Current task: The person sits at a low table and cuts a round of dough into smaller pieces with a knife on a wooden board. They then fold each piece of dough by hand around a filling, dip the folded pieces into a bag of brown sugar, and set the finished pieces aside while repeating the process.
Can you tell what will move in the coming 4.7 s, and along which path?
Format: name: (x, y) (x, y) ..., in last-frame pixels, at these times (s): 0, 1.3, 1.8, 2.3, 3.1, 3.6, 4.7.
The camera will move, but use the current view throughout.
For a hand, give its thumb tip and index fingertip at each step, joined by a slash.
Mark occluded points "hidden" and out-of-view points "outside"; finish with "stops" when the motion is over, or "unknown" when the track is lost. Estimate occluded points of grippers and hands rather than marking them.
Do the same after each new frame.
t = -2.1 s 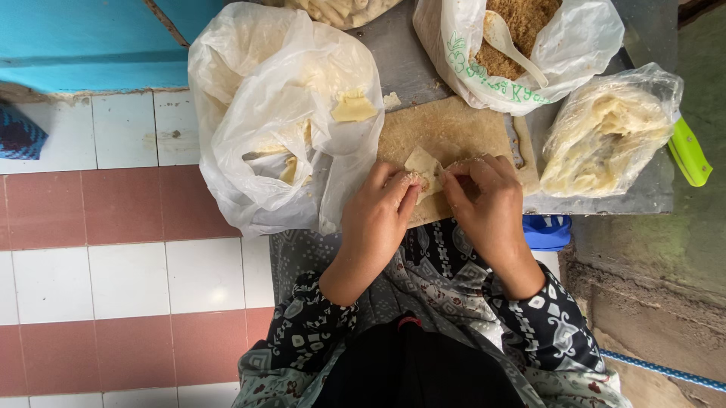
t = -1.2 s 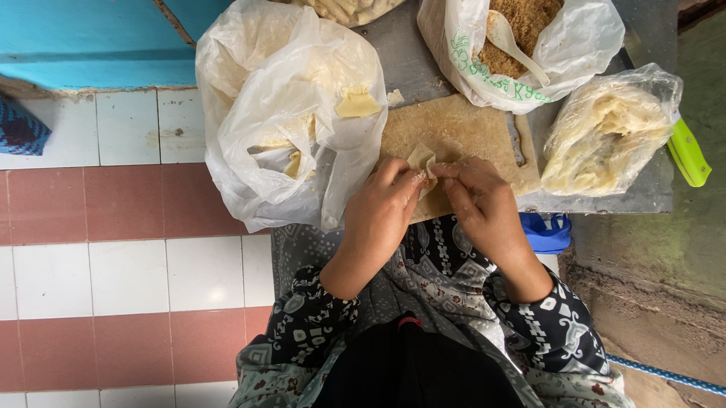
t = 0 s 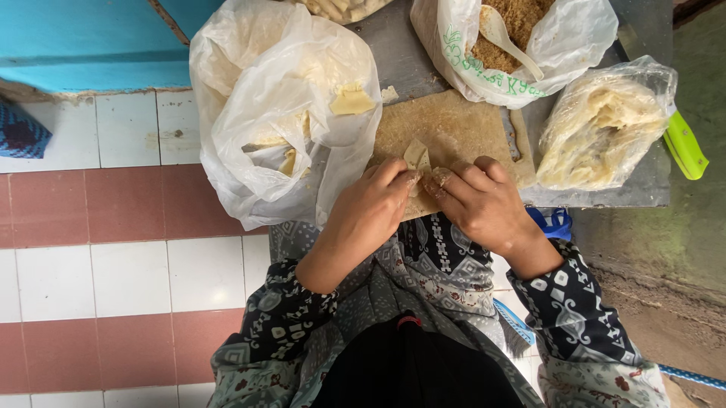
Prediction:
left hand: (410, 192)/(410, 178) (413, 176)/(405, 170) (401, 183)/(404, 166) (406, 177)/(392, 168) (403, 169)/(394, 160) (407, 172)/(401, 133) (407, 176)/(398, 133)
right hand: (444, 203)/(428, 184) (430, 175)/(433, 163) (425, 174)/(430, 169) (418, 186)/(419, 161) (420, 173)/(421, 149) (413, 170)/(415, 148) (422, 167)/(426, 121)

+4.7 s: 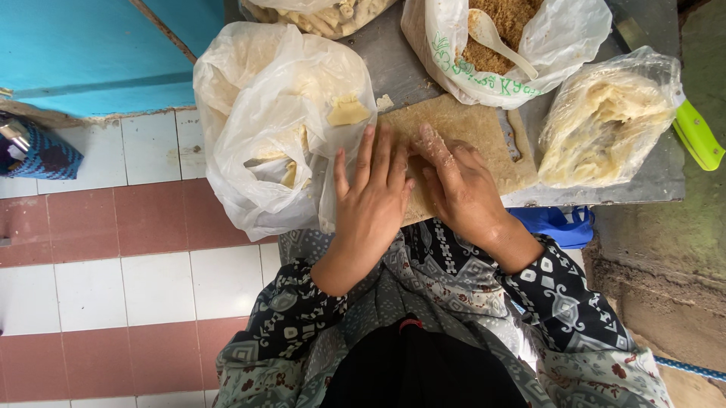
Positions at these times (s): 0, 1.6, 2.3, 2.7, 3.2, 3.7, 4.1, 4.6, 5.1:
plain white plastic bag: (284, 127) (308, 120) (293, 116) (305, 117) (326, 94) (308, 106) (243, 104) (269, 115) (296, 143)
round stack of dough sheets: hidden hidden (308, 90) (268, 115) (285, 97) (291, 152) (247, 165) (276, 212) (390, 297)
left hand: (411, 181)/(400, 139) (224, 41)/(222, 36) (214, 113)/(200, 80) (250, 125)/(241, 91) (349, 147)/(337, 115) (273, 120)/(284, 110) (151, 160)/(161, 98) (231, 239)/(226, 148) (349, 278)/(373, 234)
right hand: (425, 171)/(424, 126) outside (308, 149)/(291, 129) (299, 107)/(292, 95) (320, 41)/(317, 34) (347, 91)/(339, 93) (302, 137)/(277, 108) (309, 127)/(291, 99) (429, 242)/(406, 232)

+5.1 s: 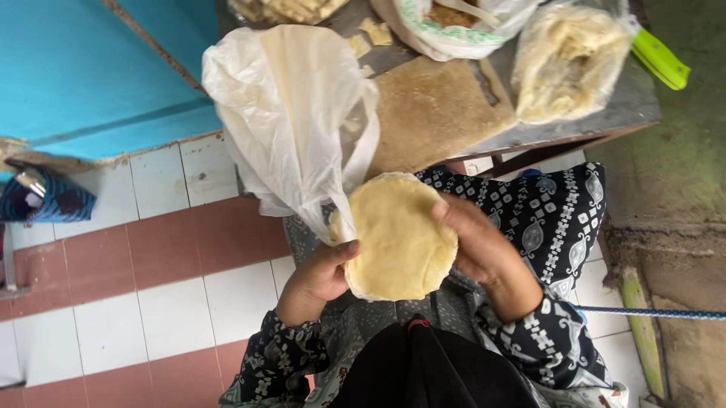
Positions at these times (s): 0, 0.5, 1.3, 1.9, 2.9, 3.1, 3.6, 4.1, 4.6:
plain white plastic bag: (293, 119) (292, 114) (290, 104) (265, 105) (282, 95) (283, 75) (292, 96) (301, 101) (293, 115)
round stack of dough sheets: (397, 238) (455, 133) (422, 102) stops
flat dough scrap: (375, 32) (375, 32) (375, 32) (389, 46) hidden hidden hidden hidden hidden
left hand: (358, 248)/(377, 211) (319, 164)/(275, 119) (238, 55)/(193, 20) (261, 102)/(218, 63) (271, 101)/(249, 86) (253, 85)/(235, 68) (248, 110)/(227, 81) (248, 122)/(236, 87) (237, 113)/(225, 89)
right hand: (429, 195)/(406, 194) (483, 123)/(472, 93) (430, 56)/(424, 29) (410, 33)/(405, 29) (365, 114)/(360, 102) (337, 145)/(329, 137) (331, 135)/(321, 124) (282, 91)/(283, 87) (293, 75)/(286, 63)

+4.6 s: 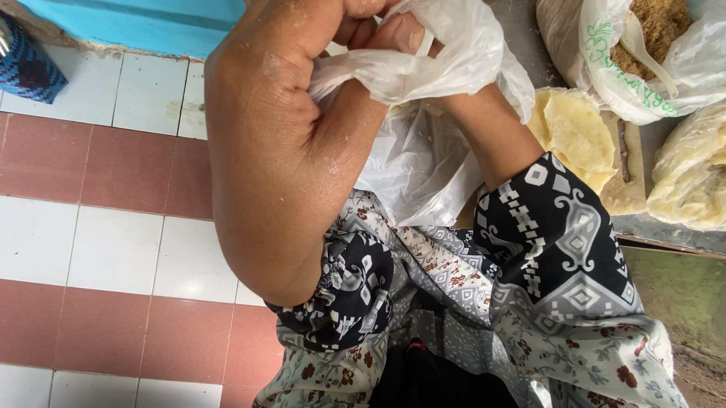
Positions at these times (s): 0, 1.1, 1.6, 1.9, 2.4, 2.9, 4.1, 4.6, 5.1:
plain white plastic bag: (431, 108) (345, 96) stops
round stack of dough sheets: (569, 138) (569, 138) (506, 128) (510, 137) (573, 156) (522, 150) (559, 156) stops
knife with green handle: hidden outside outside (692, 303) (691, 308) (594, 276) (545, 186) (511, 184) (501, 178)
left hand: (372, 75)/(394, 36) (462, 214)/(472, 193) (503, 103)/(479, 44) (521, 82)/(492, 53) (606, 85)/(580, 79) (490, 124)/(494, 71) (448, 120)/(445, 98) (470, 138)/(474, 90) (480, 145)/(483, 98)
right hand: (381, 44)/(378, 27) (724, 162)/outside (704, 315)/(724, 301) (662, 330)/(681, 306) (661, 332)/(674, 306) (588, 315)/(573, 279) (526, 233)/(543, 180) (479, 250)/(514, 193) (471, 248)/(505, 193)

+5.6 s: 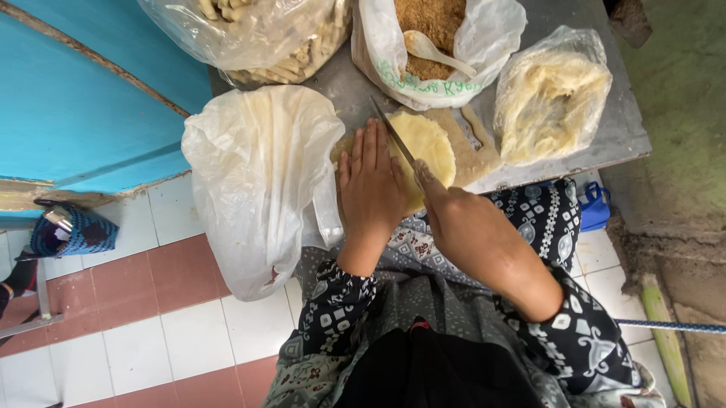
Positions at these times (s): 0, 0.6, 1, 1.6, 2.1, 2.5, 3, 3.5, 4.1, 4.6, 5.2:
knife with green handle: (410, 159) (406, 154) (404, 148) (404, 159) (428, 200) (424, 208) (415, 205) (423, 188) (419, 178) stops
left hand: (394, 160)/(376, 121) (400, 160)/(378, 122) (400, 161)/(382, 122) (405, 171)/(381, 132) (406, 167)/(389, 127) (404, 183)/(384, 142) (359, 170)/(334, 140) (345, 151)/(318, 124) (390, 149)/(377, 123) (398, 155)/(384, 118) (400, 156)/(385, 119)
right hand: (429, 201)/(420, 155) (424, 200)/(415, 148) (430, 208)/(424, 165) (424, 218)/(418, 166) (452, 271)/(448, 218) (444, 280)/(443, 226) (436, 270)/(434, 219) (449, 242)/(445, 200) (435, 235)/(436, 188) (437, 244)/(438, 195) (430, 232)/(429, 183)

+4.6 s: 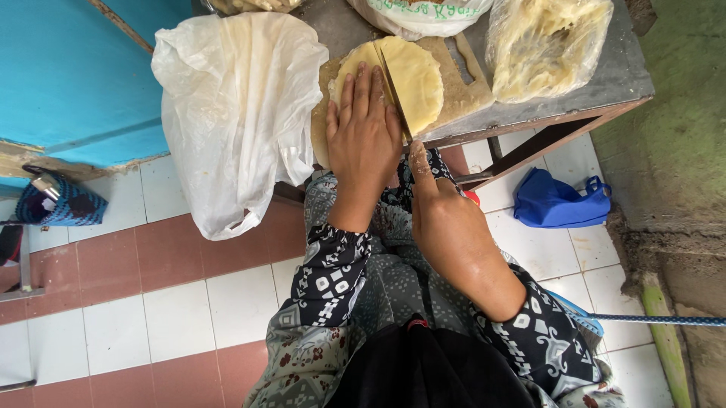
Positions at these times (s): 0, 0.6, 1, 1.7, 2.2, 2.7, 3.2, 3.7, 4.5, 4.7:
round stack of dough sheets: (390, 88) (390, 88) (390, 88) (390, 88) (390, 88) (390, 88) (390, 88) (380, 91) (356, 118) (355, 118)
knife with green handle: (404, 125) (405, 121) (398, 112) (411, 132) (402, 113) (383, 58) (417, 143) (416, 140) (409, 127) (369, 138)
left hand: (388, 109)/(375, 69) (391, 110)/(376, 70) (388, 105)/(373, 68) (390, 78)/(372, 46) (386, 90)/(374, 50) (390, 96)/(369, 50) (382, 75)/(365, 37) (381, 74)/(371, 52) (325, 105)/(313, 97) (316, 111)/(307, 104)
right hand: (424, 202)/(427, 148) (417, 183)/(417, 128) (416, 186)/(416, 123) (432, 205)/(434, 153) (423, 165)/(418, 109) (398, 108)/(398, 78) (445, 222)/(444, 172) (439, 207)/(439, 156) (430, 200)/(432, 144) (395, 202)/(387, 148)

